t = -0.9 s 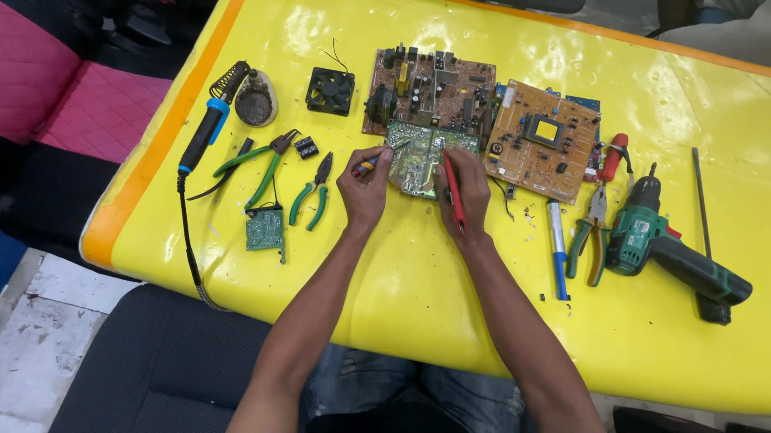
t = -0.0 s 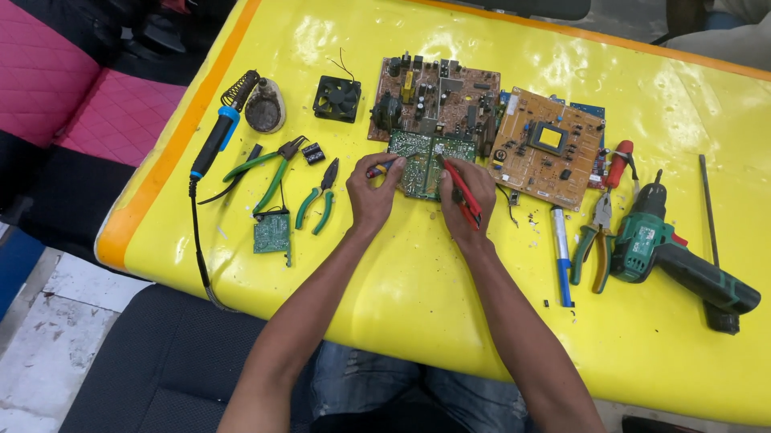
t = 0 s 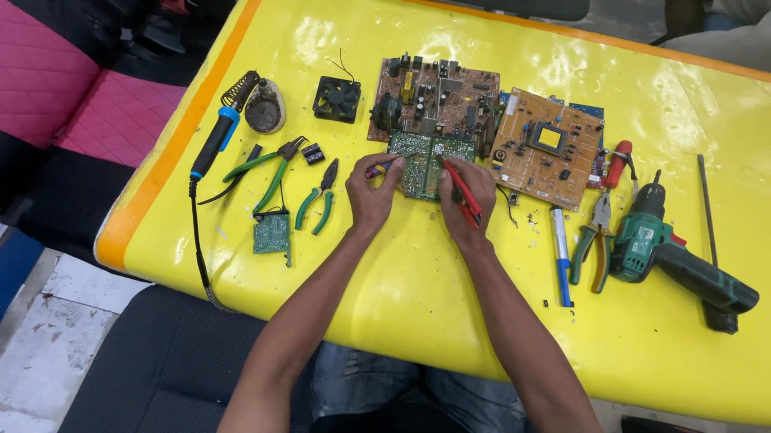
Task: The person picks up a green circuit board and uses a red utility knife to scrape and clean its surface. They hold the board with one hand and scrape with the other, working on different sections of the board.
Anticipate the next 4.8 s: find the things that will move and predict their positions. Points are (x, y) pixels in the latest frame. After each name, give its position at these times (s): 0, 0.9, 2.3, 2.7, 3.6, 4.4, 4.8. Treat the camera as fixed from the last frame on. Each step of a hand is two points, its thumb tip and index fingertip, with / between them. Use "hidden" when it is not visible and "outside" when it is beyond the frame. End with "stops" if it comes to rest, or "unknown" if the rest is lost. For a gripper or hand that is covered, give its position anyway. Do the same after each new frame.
red utility knife: (463, 192) (461, 192) (479, 198) (477, 199) (471, 197) (478, 200) (472, 207)
right hand: (443, 172)/(447, 160) (443, 173)/(447, 160) (462, 175)/(463, 165) (458, 177)/(459, 168) (452, 179)/(455, 169) (458, 179)/(459, 171) (450, 189)/(450, 179)

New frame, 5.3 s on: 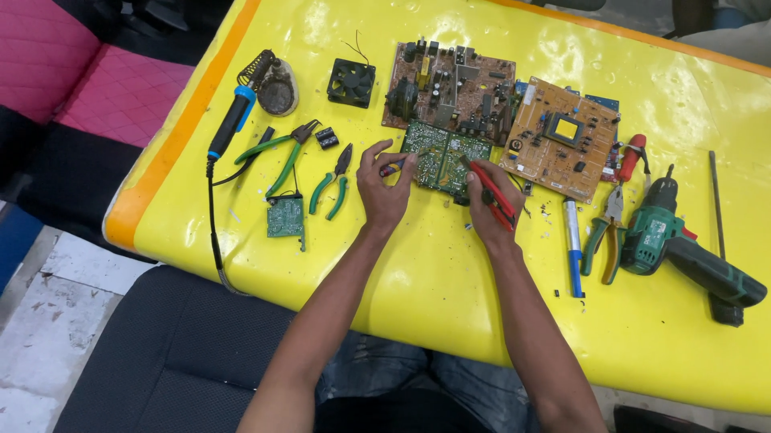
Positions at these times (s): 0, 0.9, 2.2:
red utility knife: (493, 192) (498, 192) (534, 238)
small blue and yellow screwdriver: (393, 167) (361, 189) (332, 169)
left hand: (415, 156)/(407, 158) (376, 183)/(376, 177) (435, 199)/(428, 169)
right hand: (472, 175)/(473, 162) (474, 174)/(483, 159) (541, 224)/(526, 213)

